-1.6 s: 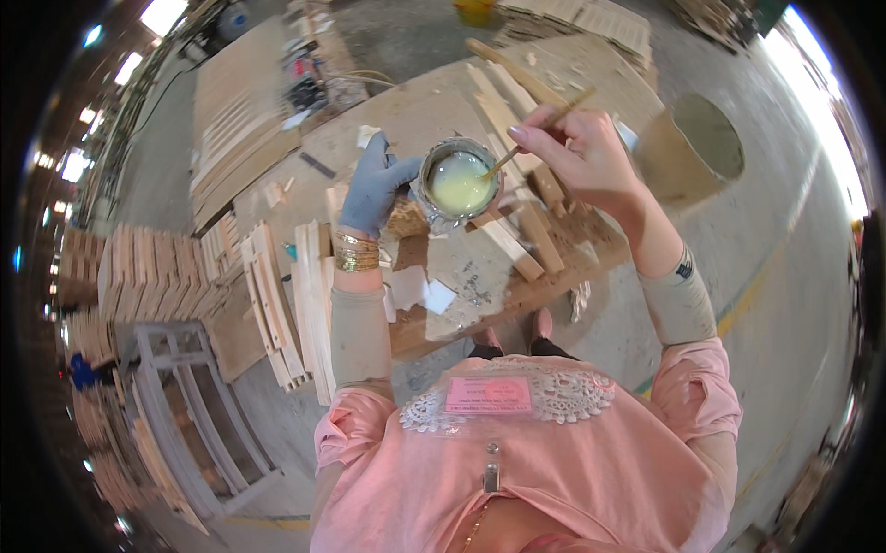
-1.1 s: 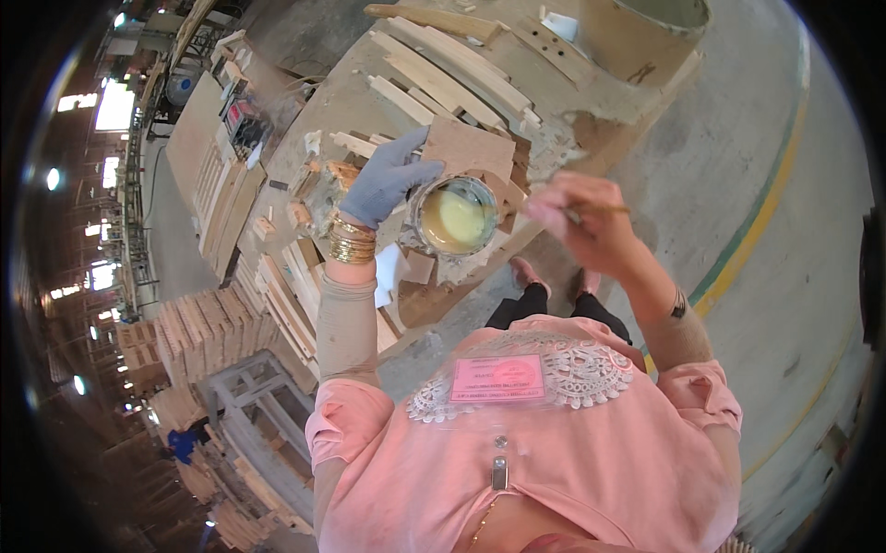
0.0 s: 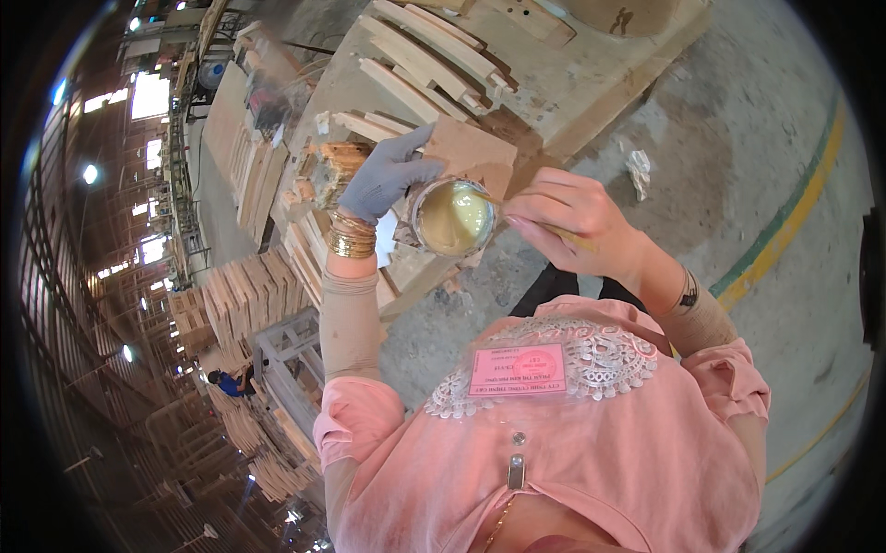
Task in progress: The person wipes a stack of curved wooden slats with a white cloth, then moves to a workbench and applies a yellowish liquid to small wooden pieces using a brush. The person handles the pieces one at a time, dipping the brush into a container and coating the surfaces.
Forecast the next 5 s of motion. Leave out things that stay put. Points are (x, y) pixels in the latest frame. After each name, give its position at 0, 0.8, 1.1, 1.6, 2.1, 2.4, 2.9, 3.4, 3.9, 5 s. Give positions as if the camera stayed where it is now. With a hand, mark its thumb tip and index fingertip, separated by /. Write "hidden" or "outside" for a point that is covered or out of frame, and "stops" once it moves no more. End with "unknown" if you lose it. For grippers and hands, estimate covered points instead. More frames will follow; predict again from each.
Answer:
round glue cup on a flat board base: (454, 217) (437, 217) (432, 215) (429, 222) (424, 220) (416, 218) (339, 190) (312, 158) (319, 164) (324, 157)
thin wooden-handled brush: (526, 218) (493, 238) (499, 226) (484, 234) (464, 261) (478, 220) (333, 194) (266, 154) (269, 167) (316, 148)
left hand: (439, 166)/(442, 133) (422, 167)/(422, 137) (417, 162)/(416, 129) (415, 170)/(416, 136) (409, 172)/(413, 139) (396, 169)/(398, 133) (296, 180)/(287, 154) (277, 163)/(272, 150) (288, 169)/(282, 156) (291, 154)/(284, 146)
right hand: (518, 225)/(513, 217) (484, 247)/(484, 235) (485, 246)/(486, 234) (475, 244)/(472, 230) (458, 266)/(452, 256) (470, 218)/(462, 212) (317, 208)/(326, 203) (256, 165)/(278, 155) (264, 177)/(278, 166) (310, 157)/(318, 152)

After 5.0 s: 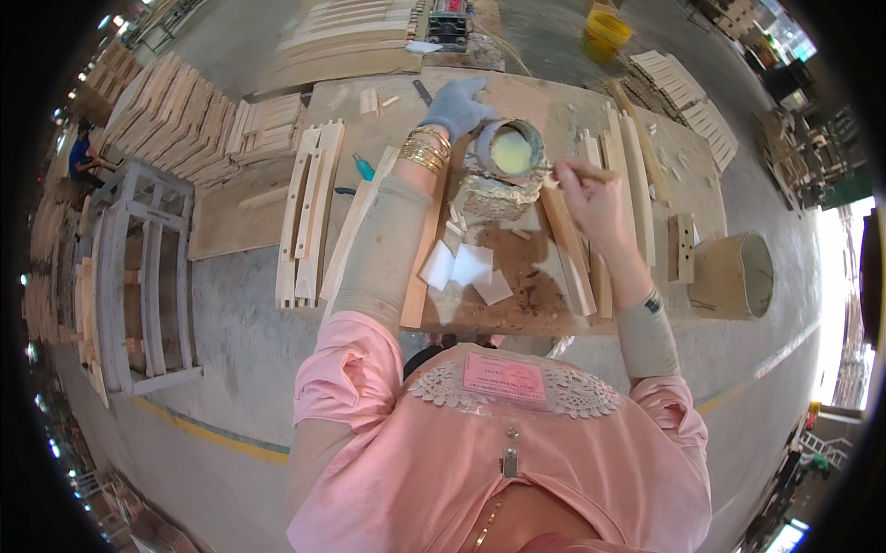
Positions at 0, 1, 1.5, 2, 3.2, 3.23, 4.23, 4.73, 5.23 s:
thin wooden-handled brush: (570, 170) (559, 169) (544, 163) (540, 171) (539, 212) (533, 200) (551, 187) (517, 209) (523, 211)
left hand: (496, 108)/(490, 89) (487, 110)/(477, 84) (490, 112)/(479, 85) (490, 113)/(478, 86) (483, 101)/(482, 70) (486, 102)/(484, 71) (487, 110)/(486, 84) stops
right hand: (560, 169)/(556, 168) (542, 162)/(538, 152) (534, 165)/(531, 161) (532, 169)/(526, 165) (541, 201)/(536, 188) (540, 199)/(536, 186) (539, 181)/(529, 183) (526, 198)/(522, 194) (528, 194)/(523, 191)

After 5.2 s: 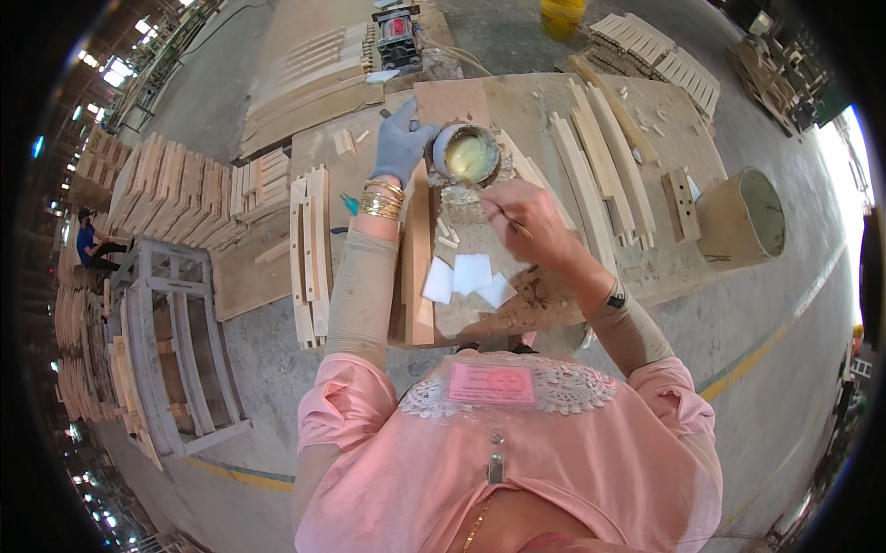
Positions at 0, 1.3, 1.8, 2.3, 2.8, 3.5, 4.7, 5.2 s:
thin wooden-handled brush: (496, 210) (500, 192) (512, 199) (509, 152) (509, 168) (499, 174) (494, 176) (493, 169)
left hand: (439, 123)/(433, 101) (435, 123)/(431, 105) (416, 124)/(399, 104) (431, 134)/(424, 121) (435, 132)/(426, 126) stops
right hand: (496, 193)/(491, 191) (493, 183)/(489, 182) (500, 189)/(501, 180) (497, 159)/(495, 166) (495, 164)/(499, 166) (486, 174)/(489, 177) (479, 173)/(480, 172) (481, 169)/(484, 169)

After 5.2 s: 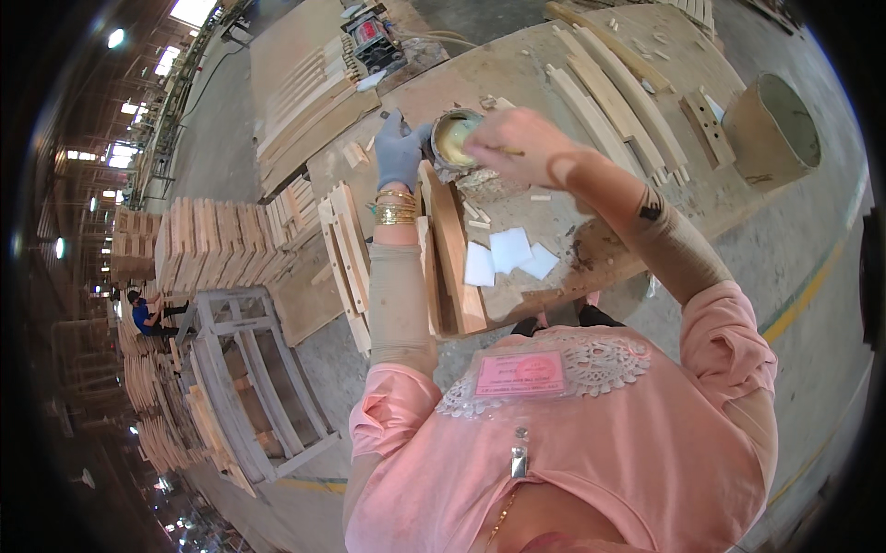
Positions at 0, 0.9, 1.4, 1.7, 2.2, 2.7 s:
thin wooden-handled brush: (491, 148) (490, 163) (486, 171) (491, 141) (493, 137) (510, 147)
right hand: (478, 152)/(483, 150) (487, 159)/(497, 157) (478, 158)/(485, 155) (477, 155)/(486, 152) (478, 149)/(485, 147) (496, 153)/(491, 149)

